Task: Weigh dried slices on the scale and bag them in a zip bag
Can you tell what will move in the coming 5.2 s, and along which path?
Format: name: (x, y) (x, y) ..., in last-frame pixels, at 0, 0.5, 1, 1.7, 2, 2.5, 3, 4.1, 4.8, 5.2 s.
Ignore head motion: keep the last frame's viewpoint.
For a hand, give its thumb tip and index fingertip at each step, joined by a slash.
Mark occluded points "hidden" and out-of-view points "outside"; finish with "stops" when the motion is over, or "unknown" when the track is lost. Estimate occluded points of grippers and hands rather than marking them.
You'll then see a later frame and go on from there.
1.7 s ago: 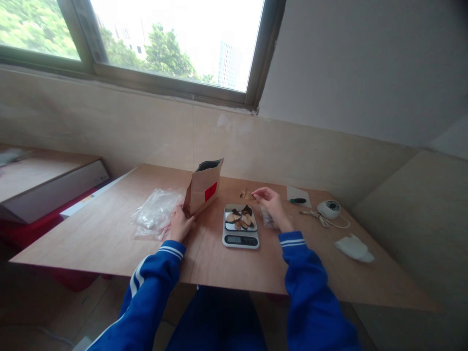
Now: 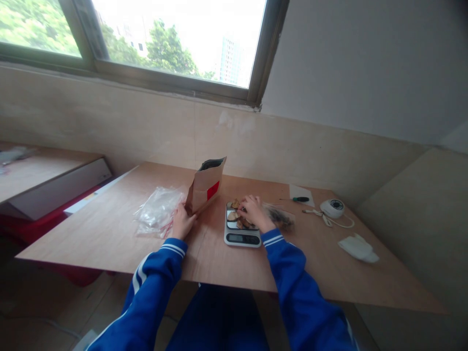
clear zip bag: hidden hidden hidden hidden hidden (161, 208) (159, 209) (222, 247) (213, 222) (216, 218)
dark dried slice: hidden (256, 213) (269, 243) (270, 243) (272, 244) (278, 243) stops
left hand: (196, 213)/(189, 204) (197, 212)/(189, 204) (198, 212)/(189, 203) (196, 211)/(187, 204) (195, 210)/(185, 203) (183, 211)/(181, 200) (166, 221)/(167, 220) (216, 259)/(218, 239) (197, 221)/(197, 226) (208, 216)/(207, 216)
right hand: (238, 210)/(240, 212) (257, 212)/(256, 215) (273, 248)/(270, 249) (276, 251)/(271, 248) (275, 250)/(273, 243) (280, 248)/(281, 244) (282, 248)/(280, 243) (223, 244)/(224, 248) (247, 217)/(245, 210) (239, 225)/(239, 213)

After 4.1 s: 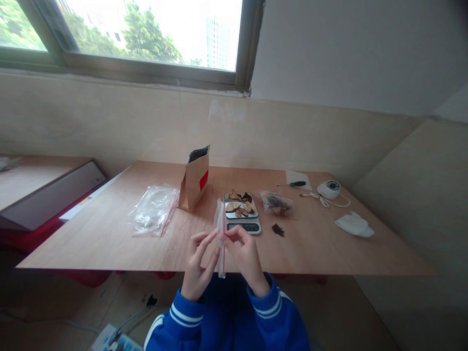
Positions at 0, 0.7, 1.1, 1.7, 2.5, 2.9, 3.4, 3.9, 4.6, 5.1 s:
clear zip bag: (220, 237) (209, 214) (214, 210) stops
left hand: (215, 249)/(216, 230) (193, 214)/(193, 220) (205, 209)/(204, 209) (206, 210)/(204, 210) (205, 209)/(203, 209) (205, 209)/(203, 209) (203, 209)/(201, 209) stops
right hand: (221, 234)/(223, 238) (244, 206)/(241, 200) (237, 214)/(236, 203) (240, 214)/(237, 209) (249, 203)/(246, 204) (245, 191)/(241, 193) (244, 205)/(240, 204) (244, 210)/(239, 206) (267, 218)/(259, 224) (271, 245)/(263, 248)

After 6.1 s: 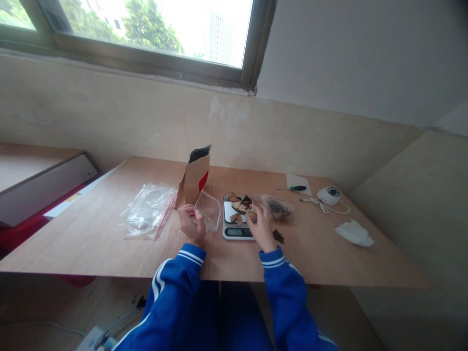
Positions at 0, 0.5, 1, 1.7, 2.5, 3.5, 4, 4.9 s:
clear zip bag: (208, 211) (210, 211) (209, 214) (209, 215) (208, 215) (207, 216) (205, 214) (244, 246)
bunch of dried slices: (241, 208) (232, 204) (239, 209) (240, 208) (235, 201) (209, 214) (207, 215) (243, 249)
left hand: (196, 211)/(196, 211) (199, 212)/(198, 212) (197, 211)/(196, 212) (197, 211)/(196, 211) (195, 210)/(195, 211) (192, 209)/(194, 209) (189, 206)/(191, 209) (229, 234)/(234, 229)
right hand: (249, 214)/(250, 206) (223, 196)/(224, 191) (234, 223)/(235, 207) (238, 214)/(239, 204) (223, 200)/(222, 194) (211, 209)/(207, 200) (225, 201)/(219, 197) (263, 237)/(257, 234)

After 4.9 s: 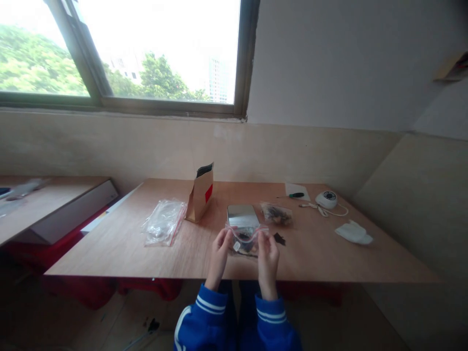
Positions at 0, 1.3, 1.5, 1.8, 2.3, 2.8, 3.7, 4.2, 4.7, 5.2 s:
clear zip bag: (245, 242) (240, 252) (241, 253) (239, 256) (238, 255) (239, 260) stops
bunch of dried slices: (245, 245) (239, 256) (239, 256) (237, 259) (235, 260) (236, 264) (231, 265) stops
left hand: (232, 231)/(237, 229) (218, 238)/(215, 238) (217, 240)/(216, 241) (215, 241)/(214, 245) (214, 241)/(212, 241) (215, 243)/(213, 245) (210, 241)/(210, 245) (216, 246)/(214, 247) (215, 246)/(214, 248) (211, 244)/(210, 250)
right hand: (260, 232)/(257, 233) (270, 240)/(261, 239) (271, 241)/(265, 239) (269, 242)/(265, 244) (267, 243)/(260, 239) (268, 244)/(263, 246) (261, 246)/(260, 247) (263, 244)/(261, 244) (259, 245)/(255, 246) (263, 245)/(260, 246)

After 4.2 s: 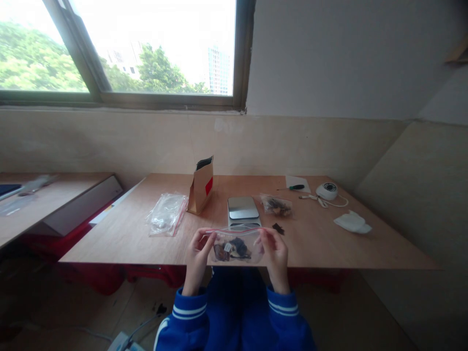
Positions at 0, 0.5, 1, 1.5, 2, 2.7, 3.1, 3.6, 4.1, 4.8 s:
left hand: (216, 234)/(214, 236) (214, 234)/(214, 236) (211, 232)/(211, 238) (212, 233)/(212, 237) (213, 233)/(213, 237) (219, 238)/(218, 239) (218, 236)/(217, 239) (222, 238)/(220, 239) (222, 240)/(219, 240) (224, 242)/(223, 242)
right hand: (261, 232)/(259, 232) (257, 233)/(254, 234) (261, 232)/(258, 234) (263, 232)/(258, 234) (265, 231)/(260, 234) (261, 234)/(261, 236) (262, 234)/(261, 237) (255, 235)/(254, 238) (256, 237)/(254, 240) (250, 239)/(249, 243)

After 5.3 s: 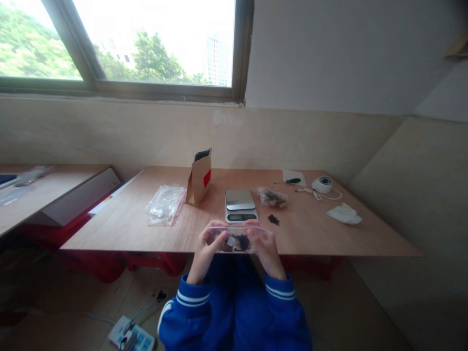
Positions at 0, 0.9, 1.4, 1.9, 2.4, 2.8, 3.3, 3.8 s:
clear zip bag: (234, 239) (233, 240) (232, 238) (228, 238) (272, 196) stops
dark dried slice: (273, 219) (273, 219) (273, 219) (273, 219) (273, 219) (273, 219) (276, 222) (241, 192)
bunch of dried slices: (235, 243) (232, 244) (232, 242) (228, 241) (272, 199) stops
left hand: (226, 232)/(226, 229) (229, 231)/(230, 233) (230, 229)/(231, 229) (216, 222)/(221, 229) (194, 222)/(202, 227) (199, 222)/(205, 228) (203, 202)/(184, 189) (200, 200)/(192, 188)
right hand: (246, 229)/(243, 226) (238, 231)/(236, 228) (237, 226)/(236, 229) (236, 222)/(231, 225) (285, 179)/(297, 181) (268, 202)/(277, 195) (273, 225)/(270, 222) (239, 194)/(237, 190)

